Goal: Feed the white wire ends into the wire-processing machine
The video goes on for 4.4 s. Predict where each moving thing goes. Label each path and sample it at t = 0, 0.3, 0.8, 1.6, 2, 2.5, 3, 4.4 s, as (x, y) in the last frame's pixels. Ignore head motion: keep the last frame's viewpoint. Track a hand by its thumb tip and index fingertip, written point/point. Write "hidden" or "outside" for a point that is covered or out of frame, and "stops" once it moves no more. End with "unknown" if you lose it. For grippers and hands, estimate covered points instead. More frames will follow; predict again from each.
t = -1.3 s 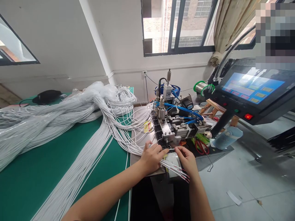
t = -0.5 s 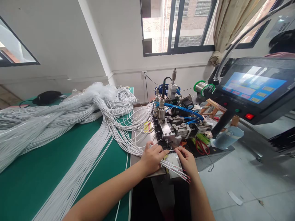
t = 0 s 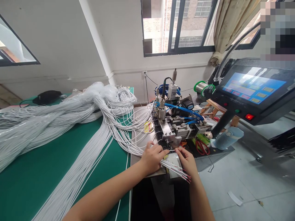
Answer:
right hand: (175, 150)/(174, 153) (175, 150)/(174, 152) (176, 149)/(175, 152) (173, 146)/(175, 151) (172, 145)/(176, 150) (173, 146)/(174, 151) (183, 152)/(183, 158) (174, 145)/(174, 149)

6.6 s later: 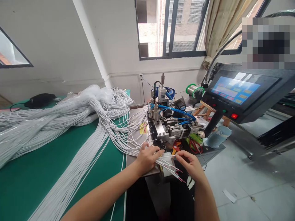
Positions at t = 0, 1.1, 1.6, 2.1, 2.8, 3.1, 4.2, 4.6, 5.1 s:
single white wire: (171, 156) (170, 153) (169, 153) (169, 153) (169, 151) (167, 149) (165, 146) (163, 146) hidden
left hand: (155, 155)/(163, 151) (161, 157)/(164, 154) (162, 157)/(164, 155) (161, 157)/(164, 154) (160, 157)/(163, 154) (155, 156)/(162, 150) (154, 157)/(164, 147) (155, 156)/(160, 146) (154, 155)/(159, 147)
right hand: (176, 155)/(175, 159) (175, 152)/(174, 154) (174, 151)/(173, 155) (173, 151)/(172, 154) (173, 148)/(171, 148) (173, 147)/(169, 147) (167, 145)/(170, 150) (168, 146)/(170, 152) (176, 165)/(178, 168)

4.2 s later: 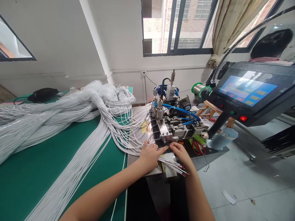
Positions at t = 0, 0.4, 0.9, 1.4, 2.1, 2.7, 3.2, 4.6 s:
bunch of white wires: (169, 163) (167, 163) (167, 163) (169, 171) (168, 165) (169, 163) (168, 163) (167, 161)
single white wire: hidden hidden (175, 166) (174, 157) (170, 151) (169, 149) (168, 149) (167, 147)
left hand: (156, 157)/(167, 147) (157, 156)/(163, 146) (156, 155)/(162, 147) (160, 158)/(169, 155) (157, 157)/(165, 151) (156, 157)/(166, 149) (156, 158)/(165, 150) (156, 157)/(164, 148)
right hand: (170, 145)/(173, 150) (171, 146)/(173, 152) (180, 167)/(181, 170) (179, 156)/(178, 159) (175, 147)/(174, 152) (172, 147)/(172, 151) (171, 148)/(171, 152) (170, 146)/(172, 151)

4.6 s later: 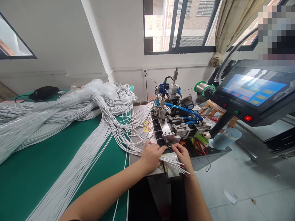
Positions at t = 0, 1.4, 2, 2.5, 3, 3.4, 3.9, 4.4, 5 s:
bunch of white wires: (169, 161) (171, 163) (171, 163) (170, 164) (171, 169) (170, 166) (169, 159) (169, 160) (169, 162)
single white wire: hidden hidden hidden hidden (178, 155) (171, 149) (169, 146) (169, 146) (166, 147)
left hand: (158, 157)/(166, 147) (159, 157)/(170, 147) (159, 156)/(170, 147) (158, 157)/(164, 146) (162, 157)/(171, 152) (159, 158)/(167, 151) (157, 156)/(167, 147) (157, 155)/(166, 147) (157, 156)/(164, 147)
right hand: (172, 145)/(174, 151) (172, 145)/(174, 151) (172, 144)/(175, 151) (184, 156)/(184, 162) (183, 154)/(182, 156) (177, 145)/(175, 149) (172, 146)/(174, 150) (171, 145)/(174, 150) (184, 155)/(184, 164)

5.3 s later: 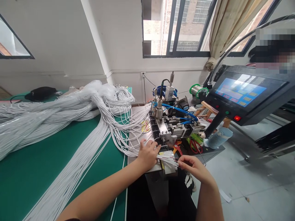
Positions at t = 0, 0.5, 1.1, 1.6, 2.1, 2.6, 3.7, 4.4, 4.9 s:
bunch of white wires: (166, 160) (167, 163) (164, 170) (167, 160) (166, 158) stops
single white wire: (174, 162) (174, 156) (173, 155) (169, 151) (167, 145) (165, 144) (164, 146) stops
left hand: (155, 154)/(161, 146) (157, 155)/(165, 150) (165, 162)/(167, 156) (159, 155)/(163, 151) (157, 153)/(164, 147) (157, 153)/(162, 145) (155, 155)/(157, 151) (155, 155)/(157, 151) (156, 154)/(158, 148)
right hand: (178, 162)/(180, 168) (179, 154)/(180, 155) (178, 152)/(177, 153) (177, 148)/(173, 147) (171, 146)/(171, 147) (168, 143)/(171, 147) (169, 144)/(171, 150) (174, 146)/(174, 152) (178, 148)/(177, 153)

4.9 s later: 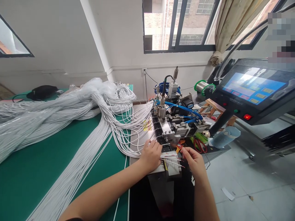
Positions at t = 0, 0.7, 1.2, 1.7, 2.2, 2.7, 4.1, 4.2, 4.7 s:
single white wire: hidden (173, 152) (169, 148) (168, 147) (171, 147) (170, 145) hidden hidden hidden
left hand: (159, 154)/(161, 148) (161, 152)/(165, 150) (163, 151)/(166, 146) (161, 149)/(162, 151) (157, 153)/(167, 147) (157, 152)/(168, 146) (160, 153)/(167, 149) (162, 152)/(167, 149) (164, 150)/(164, 152)
right hand: (182, 149)/(181, 154) (182, 152)/(181, 153) (172, 149)/(172, 150) (175, 145)/(171, 145) (174, 147)/(173, 147) (172, 144)/(173, 148) (174, 155)/(173, 156) (176, 151)/(175, 153) (176, 146)/(173, 146)

